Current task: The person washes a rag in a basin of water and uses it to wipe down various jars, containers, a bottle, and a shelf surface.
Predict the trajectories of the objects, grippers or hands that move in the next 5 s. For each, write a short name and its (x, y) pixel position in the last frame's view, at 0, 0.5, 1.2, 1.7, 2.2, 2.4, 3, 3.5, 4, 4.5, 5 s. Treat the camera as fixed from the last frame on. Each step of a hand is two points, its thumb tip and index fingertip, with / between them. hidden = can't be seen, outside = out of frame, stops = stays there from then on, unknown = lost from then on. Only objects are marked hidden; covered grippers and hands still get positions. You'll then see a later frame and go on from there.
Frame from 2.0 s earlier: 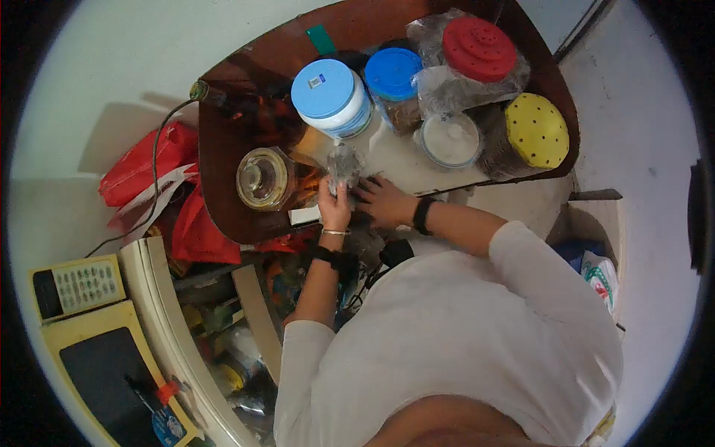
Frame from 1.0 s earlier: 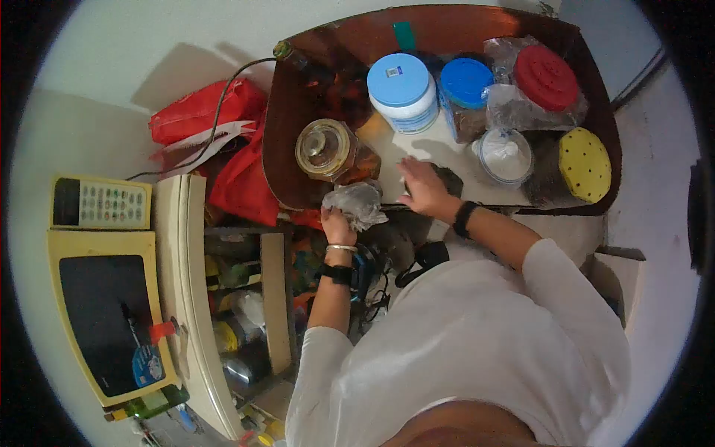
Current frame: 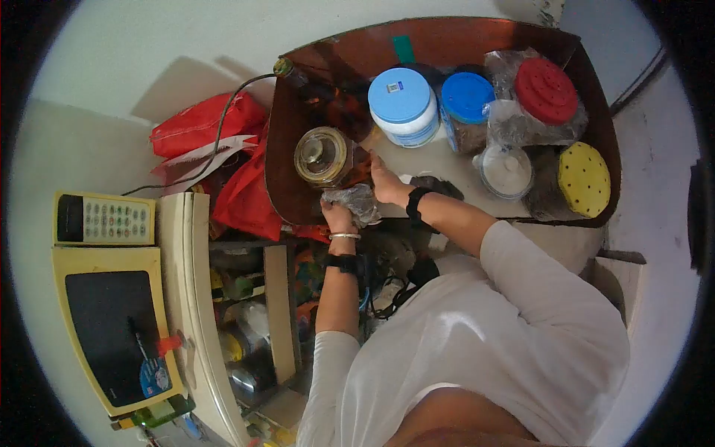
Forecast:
dark gray rag: (437, 188) (437, 188) (437, 188) (437, 188) (437, 188) (437, 188) (437, 188) (423, 195) (411, 159) (408, 172) (391, 156)
crumpled clear plastic bag: (353, 203) (362, 202) (371, 198) (375, 191) (376, 188) (379, 186) (351, 208) (341, 203) (342, 207) (352, 204) (346, 204)
gray power cord: (219, 129) (219, 129) (219, 129) (219, 129) (219, 129) (219, 129) (258, 140) (249, 149) stops
left hand: (339, 196)/(336, 186) (344, 199)/(338, 191) (359, 194)/(351, 188) (364, 183)/(333, 180) (363, 176)/(330, 177) (364, 175)/(332, 176) (336, 207)/(325, 197) (344, 200)/(324, 193) (349, 205)/(331, 193) (346, 209)/(331, 195) (354, 210)/(337, 195)
right hand: (372, 185)/(375, 149) (363, 146)/(362, 141) (317, 66)/(313, 65) (291, 91)/(296, 78) (292, 86)/(293, 74) (296, 86)/(292, 71) (330, 100)/(325, 77) (414, 212)/(404, 199) (392, 190)/(385, 162) (417, 202)/(410, 182) (393, 188)/(388, 164)

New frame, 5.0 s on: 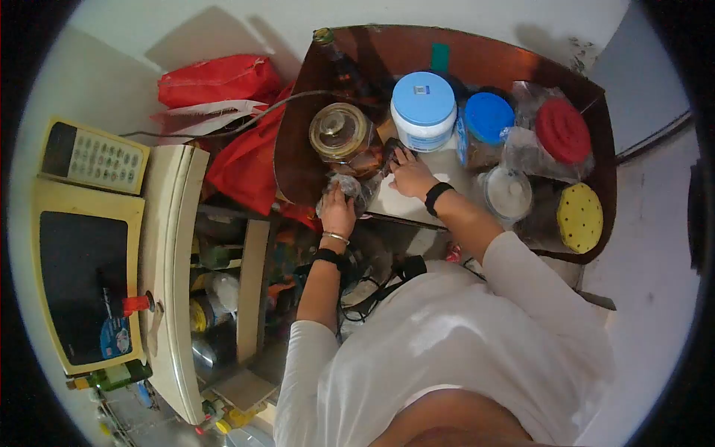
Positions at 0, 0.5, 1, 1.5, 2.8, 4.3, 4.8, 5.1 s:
dark gray rag: (395, 155) (432, 179) (428, 179) hidden (439, 198) (460, 213) (424, 209) (433, 206)
crumpled clear plastic bag: (345, 192) (360, 187) (351, 197) stops
left hand: (351, 200)/(338, 181) (372, 193)/(364, 182) (448, 127)/(438, 73) (429, 110)/(431, 62) (428, 118)/(437, 70) (400, 211)/(405, 200) stops
right hand: (393, 187)/(393, 162) (426, 212)/(434, 184) (418, 217)/(425, 185) (396, 152)/(399, 133) (423, 233)/(441, 203) (458, 259)/(467, 226) (427, 250)/(429, 221) (427, 241)/(431, 213)

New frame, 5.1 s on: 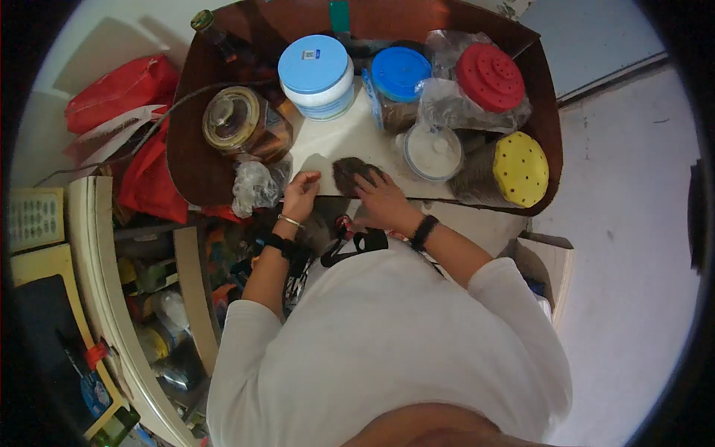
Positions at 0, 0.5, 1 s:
dark gray rag: (354, 175) (368, 160) (358, 169)
right hand: (352, 215)/(352, 184) (367, 208)/(368, 176) (367, 212)/(367, 179)

